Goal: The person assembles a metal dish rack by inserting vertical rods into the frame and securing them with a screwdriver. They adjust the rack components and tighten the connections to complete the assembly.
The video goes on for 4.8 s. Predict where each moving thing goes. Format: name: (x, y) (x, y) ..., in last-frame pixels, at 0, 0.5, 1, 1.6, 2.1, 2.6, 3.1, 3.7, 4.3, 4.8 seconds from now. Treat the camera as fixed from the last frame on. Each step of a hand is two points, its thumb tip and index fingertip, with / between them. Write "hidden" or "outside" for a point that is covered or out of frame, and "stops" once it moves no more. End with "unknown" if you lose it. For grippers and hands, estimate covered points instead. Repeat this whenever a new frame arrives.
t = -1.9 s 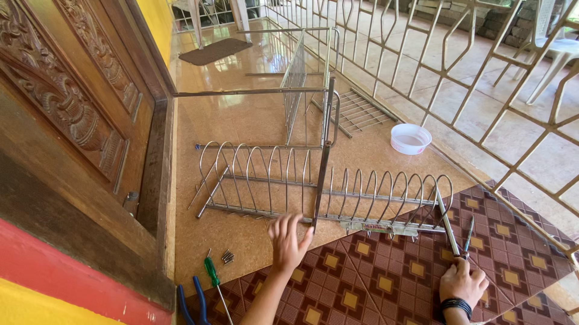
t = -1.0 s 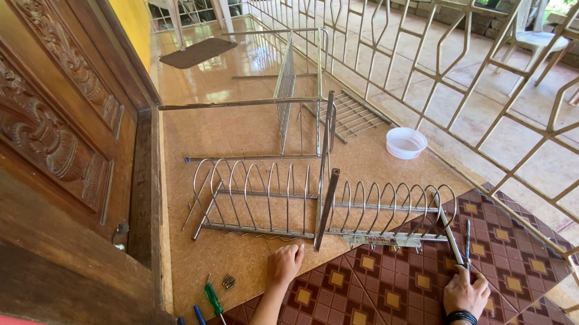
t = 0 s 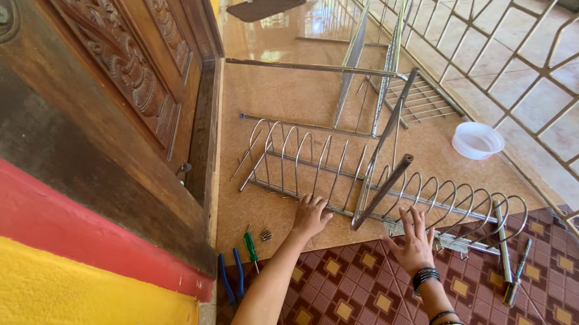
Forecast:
small metal screw: hidden hidden (320, 144) (320, 144) (320, 144) (320, 144) (321, 148) (305, 111) (246, 209) (255, 205)
left hand: (332, 217)/(325, 200) (342, 234)/(338, 211) (290, 220)/(293, 227) (268, 223)/(274, 216) (245, 188)/(246, 186) (307, 122)/(308, 123) (327, 139)/(322, 145) (301, 114)/(299, 114) (245, 208)/(242, 208) (253, 204)/(245, 210)
right hand: (382, 237)/(404, 208) (397, 236)/(412, 212) (410, 226)/(414, 213) (410, 231)/(423, 218) (406, 232)/(414, 236) (306, 230)/(306, 225) (304, 233)/(308, 228) (304, 227)/(309, 220) stops

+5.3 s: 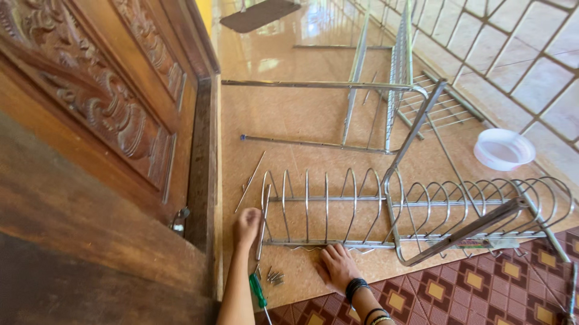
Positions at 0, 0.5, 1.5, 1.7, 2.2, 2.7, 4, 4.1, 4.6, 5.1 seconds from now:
metal plate rack with wire loops: (394, 219) (394, 219) (394, 219) (395, 219) (397, 223) (393, 221) (394, 211) (394, 211) (396, 207) (398, 209)
flat wire shelf with two side bars: (436, 104) (436, 104) (436, 104) (436, 104) (436, 104) (436, 104) (430, 109) (431, 112) (438, 103) (462, 92)
left hand: (259, 210)/(256, 210) (368, 189)/(348, 172) (401, 125)/(388, 128) (409, 130)/(400, 142) (410, 145)/(404, 148) (395, 152)/(392, 148) (400, 146)/(390, 136) (400, 145)/(390, 138) (402, 142)/(391, 133) (405, 140)/(395, 134)
right hand: (317, 265)/(322, 258) (322, 276)/(321, 265) (427, 267)/(434, 253) (438, 268)/(438, 256) (466, 135)/(469, 127) (400, 158)/(402, 140) (401, 154)/(399, 143) (395, 154)/(394, 142) (406, 140)/(399, 128) (430, 109)/(420, 100)

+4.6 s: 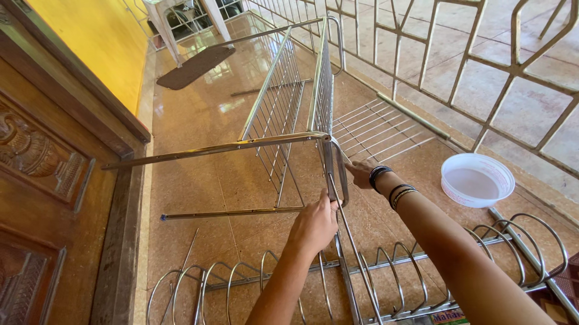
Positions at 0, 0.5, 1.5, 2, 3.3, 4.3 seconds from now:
metal plate rack with wire loops: (349, 287) (350, 292) (361, 315) hidden outside outside
flat wire shelf with two side bars: (380, 134) (398, 125) hidden hidden outside outside
left hand: (336, 205)/(324, 191) (338, 203)/(328, 193) (339, 200)/(330, 194) outside/(114, 294) outside outside
right hand: (358, 179)/(348, 165) (367, 148)/(354, 138) outside unknown

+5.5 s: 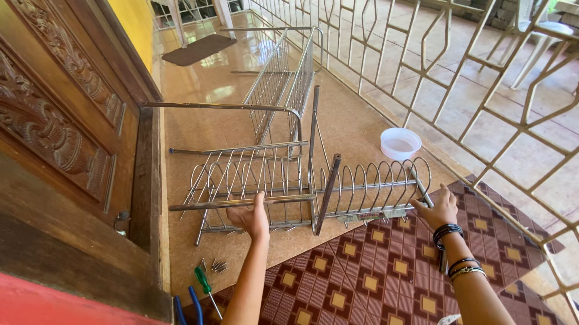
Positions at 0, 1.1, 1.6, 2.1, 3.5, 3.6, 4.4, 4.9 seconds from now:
metal plate rack with wire loops: (317, 199) (296, 198) (280, 209) stops
flat wire shelf with two side bars: (249, 175) (242, 155) (230, 167) (230, 167) (230, 167) (230, 167) (230, 167) (225, 164)
small metal screw: hidden hidden hidden hidden hidden (233, 261) (271, 238) (266, 219)
left hand: (262, 193)/(231, 207) (234, 174)/(228, 175) (240, 231)/(240, 229) (285, 265)/(281, 268) (227, 271)/(227, 264) (232, 259)/(232, 258) (264, 234)/(268, 230) (218, 184)/(233, 190)
right hand: (409, 203)/(444, 184) (410, 212)/(409, 217) (395, 234)/(407, 250) (312, 294)/(312, 287) (291, 277)/(293, 274) (290, 277)/(292, 274) (270, 242)/(271, 235) (271, 221)/(272, 215)

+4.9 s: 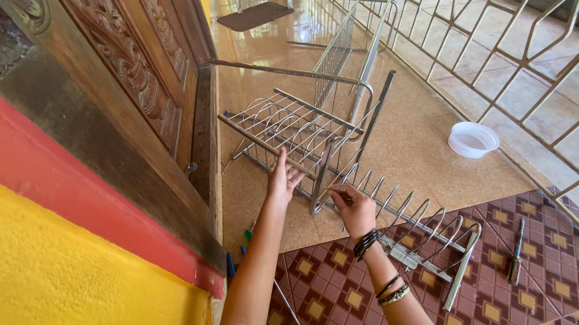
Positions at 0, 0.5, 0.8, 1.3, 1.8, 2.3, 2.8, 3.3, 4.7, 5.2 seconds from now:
left hand: (281, 149)/(291, 158) (260, 140)/(276, 143) (254, 144)/(271, 148) stops
right hand: (332, 192)/(334, 186) (329, 192)/(331, 188) (329, 192)/(330, 188) (326, 192)/(328, 187) (325, 190)/(327, 188) (325, 190)/(328, 187) (326, 183)/(325, 198) (323, 189)/(328, 186) (323, 188)/(328, 188) (326, 191)/(327, 181)

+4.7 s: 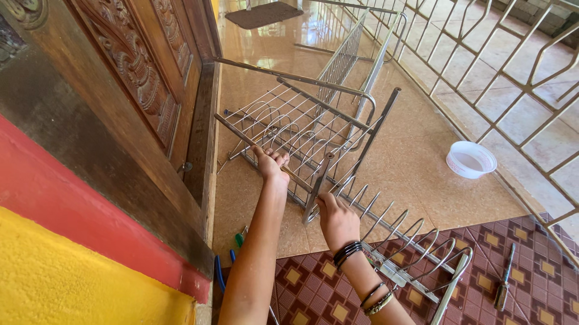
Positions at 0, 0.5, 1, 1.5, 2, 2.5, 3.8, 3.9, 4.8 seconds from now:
metal plate rack with wire loops: (331, 190) (331, 190) (331, 190) (331, 190) (331, 190) (331, 190) (331, 207) (330, 210) (328, 219)
flat wire shelf with two side bars: (294, 129) (292, 130) (294, 135) (294, 133) (288, 130) (291, 136) (298, 148) stops
left hand: (251, 147)/(269, 154) (250, 148)/(268, 153) (251, 151)/(270, 155) (251, 151)/(269, 157) (249, 150)/(267, 155) (253, 154)/(271, 159) (291, 214)/(292, 201) (290, 214)/(292, 201) (263, 225)/(256, 225)
right hand: (318, 200)/(323, 200) (320, 203)/(322, 193) (323, 193)/(317, 210) (323, 206)/(325, 194) (321, 206)/(324, 197) (333, 224)/(340, 202) (385, 259)/(397, 229) (384, 260)/(396, 231) (367, 285)/(388, 248)

